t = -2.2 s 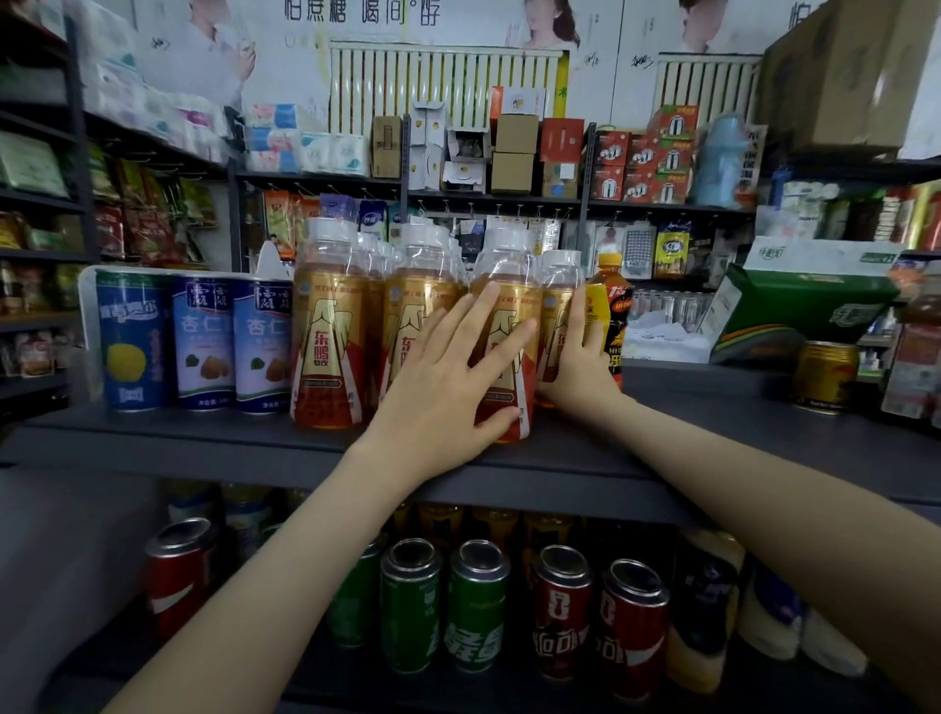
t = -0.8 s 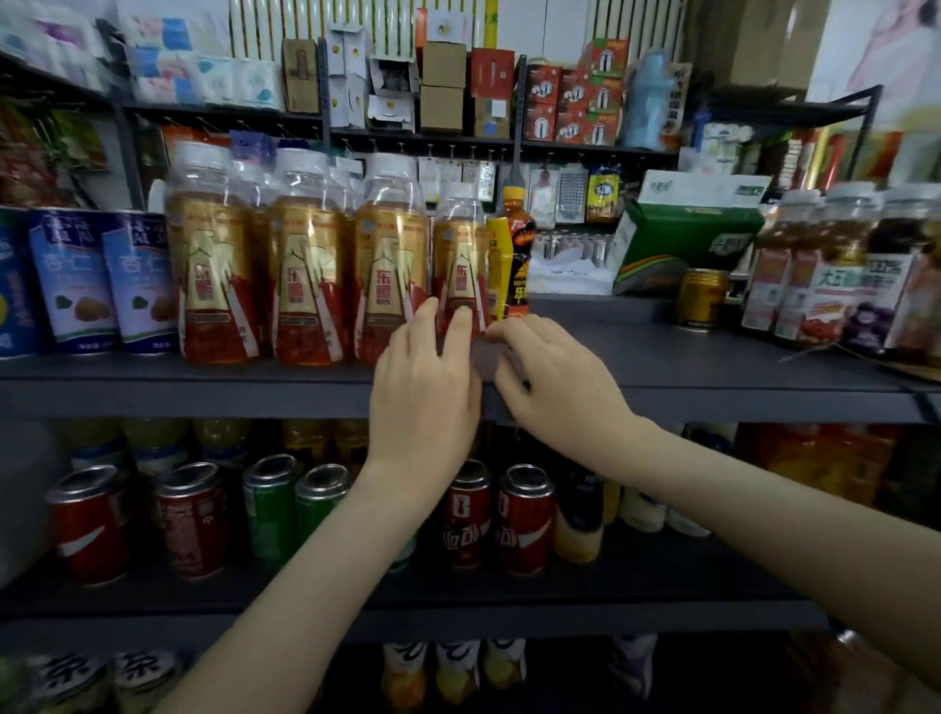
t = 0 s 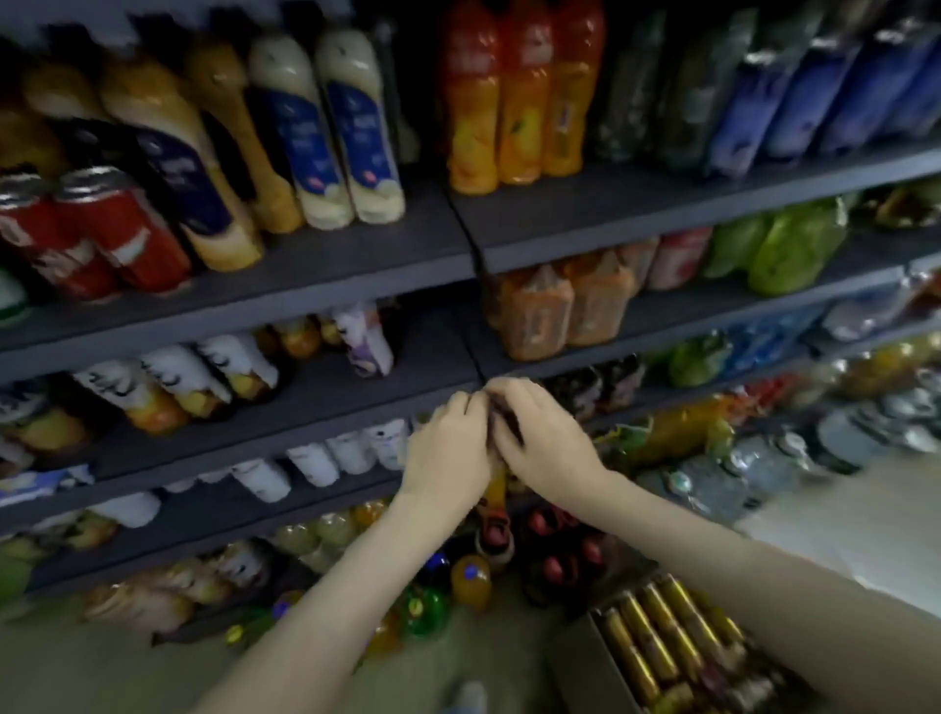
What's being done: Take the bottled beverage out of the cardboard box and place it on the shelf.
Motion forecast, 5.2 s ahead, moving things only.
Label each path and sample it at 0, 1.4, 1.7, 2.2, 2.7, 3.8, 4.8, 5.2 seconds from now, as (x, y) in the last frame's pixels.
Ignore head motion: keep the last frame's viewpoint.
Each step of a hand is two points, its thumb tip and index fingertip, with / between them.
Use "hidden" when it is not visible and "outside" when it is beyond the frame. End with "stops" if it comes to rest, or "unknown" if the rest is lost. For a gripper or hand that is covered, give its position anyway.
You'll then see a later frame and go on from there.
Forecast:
gold and red Dongpeng drink bottle with clear cap: hidden (752, 686) (753, 686) (753, 687) (749, 684) (682, 598) (732, 587) (777, 502)
gold and red Dongpeng drink bottle with clear cap: hidden (727, 656) (727, 656) (727, 656) (727, 656) (730, 657) (781, 637) (846, 552)
left hand: (491, 424)/(488, 383) (688, 644)/(703, 622) (686, 640)/(703, 619) (688, 643)/(707, 618) (719, 669)/(725, 679) (685, 614)/(672, 596) (734, 603)/(726, 594) (769, 530)/(770, 516)
right hand: (493, 411)/(484, 387) (701, 685)/(747, 674) (704, 684)/(747, 672) (715, 690)/(745, 673) (718, 682)/(747, 673) (710, 674)/(733, 650) (772, 658)/(779, 644) (841, 584)/(806, 545)

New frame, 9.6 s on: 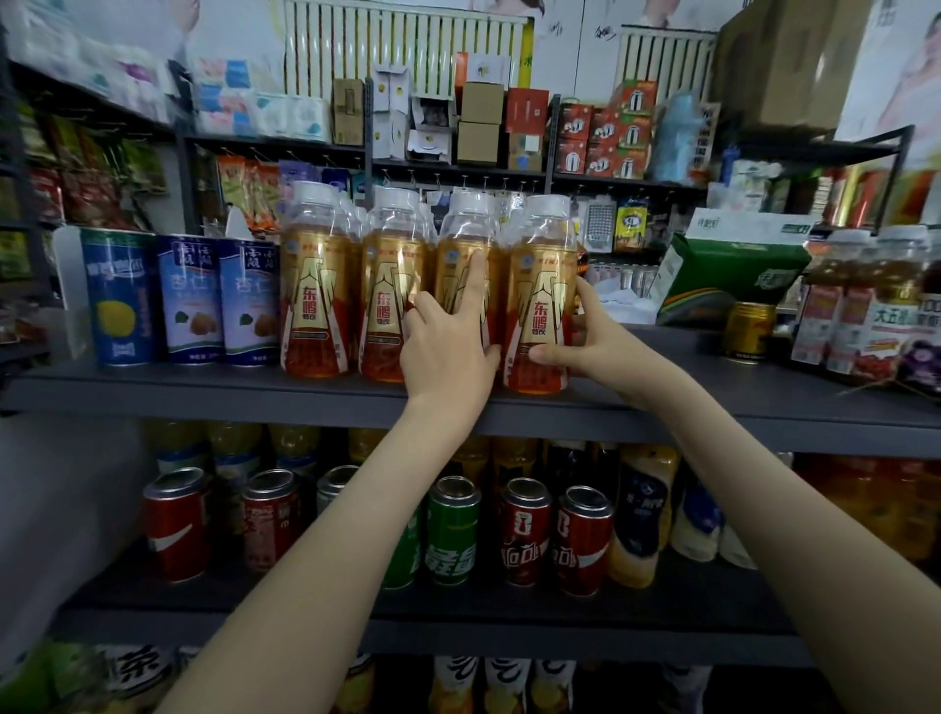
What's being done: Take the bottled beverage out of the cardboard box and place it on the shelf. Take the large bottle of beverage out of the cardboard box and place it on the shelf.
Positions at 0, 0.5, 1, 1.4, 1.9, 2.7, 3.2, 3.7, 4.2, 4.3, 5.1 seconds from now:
left hand: (497, 337)/(472, 246) (510, 391)/(478, 325) outside outside outside outside outside outside outside outside outside/(914, 442)
right hand: (525, 356)/(555, 277) (571, 366)/(602, 289) outside outside outside outside outside outside outside outside outside

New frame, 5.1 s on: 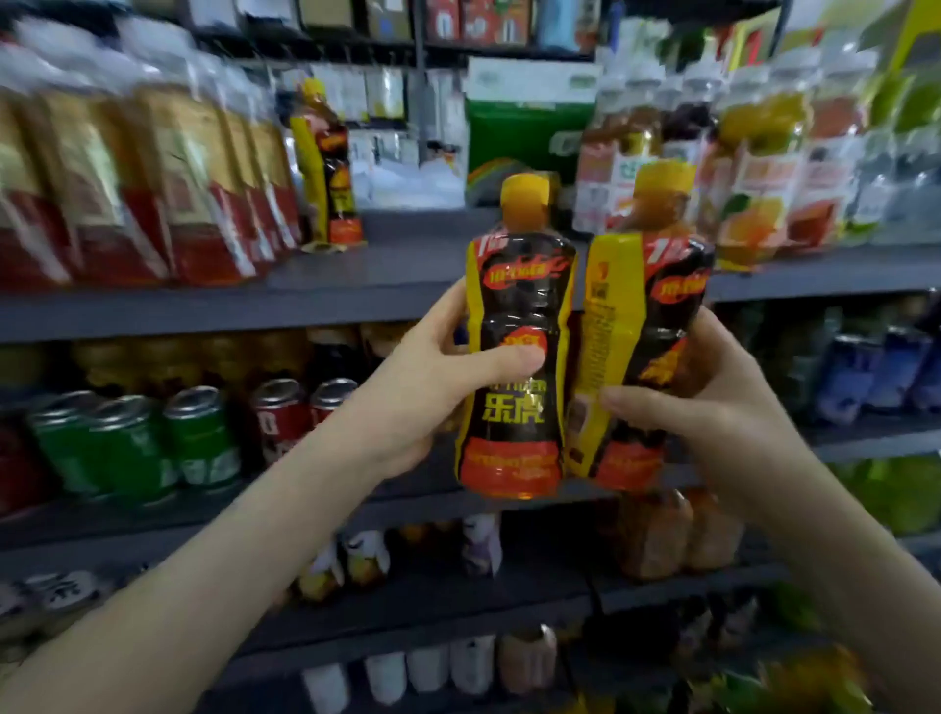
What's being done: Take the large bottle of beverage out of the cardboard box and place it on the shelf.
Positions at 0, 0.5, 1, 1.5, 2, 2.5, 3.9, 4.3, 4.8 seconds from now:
black and yellow Hi-Tiger bottle: (516, 342) (249, 189) (55, 119) (60, 111) (57, 123) (100, 135) (330, 172) (324, 169) (324, 166)
black and yellow Hi-Tiger bottle: (641, 331) (414, 140) (322, 167) (301, 161) (300, 151) (287, 155) (119, 34) stops
left hand: (540, 370)/(522, 286) (297, 221)/(257, 139) (118, 151)/(62, 65) (119, 138)/(70, 58) (107, 142)/(66, 65) (171, 160)/(101, 67) (366, 166)/(294, 90) (336, 162)/(312, 125) (223, 210)/(185, 108)
right hand: (605, 414)/(622, 304) (384, 189)/(430, 140) (309, 205)/(342, 163) (306, 203)/(308, 178) (312, 193)/(312, 171) (302, 157)/(343, 113) (339, 226)/(316, 192) (336, 215)/(322, 183) (322, 199)/(329, 187)

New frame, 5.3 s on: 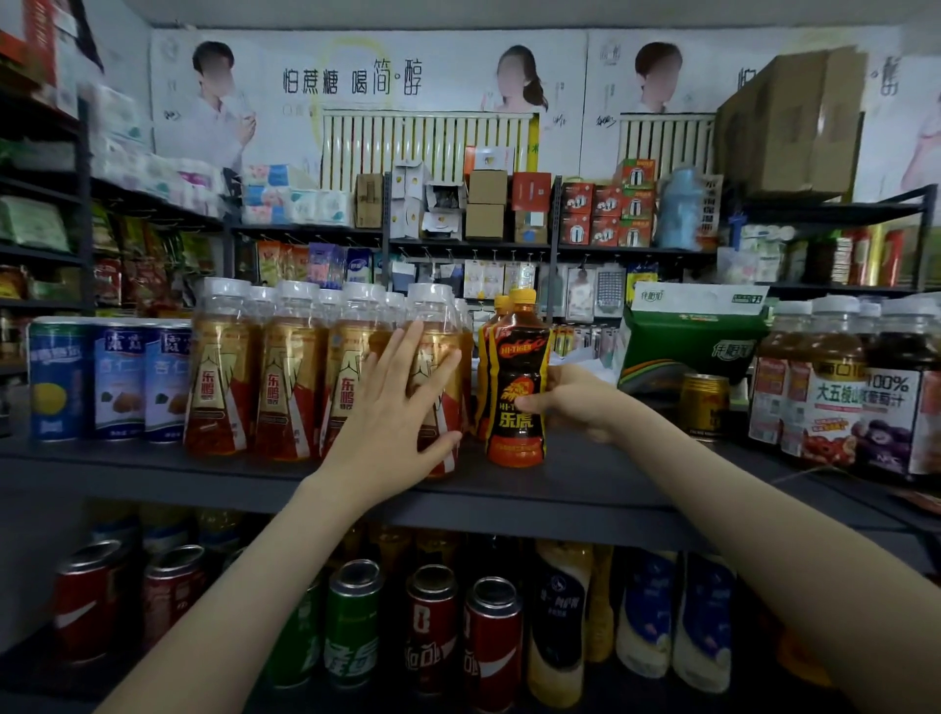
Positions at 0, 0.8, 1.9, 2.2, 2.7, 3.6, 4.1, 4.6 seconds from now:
left hand: (458, 431)/(453, 346) (456, 435)/(443, 348) (478, 507)/(470, 457) (606, 698)/(599, 642) outside unknown
right hand: (513, 406)/(510, 386) (504, 406)/(502, 391) (532, 459)/(538, 426) (637, 675)/(626, 643) outside unknown

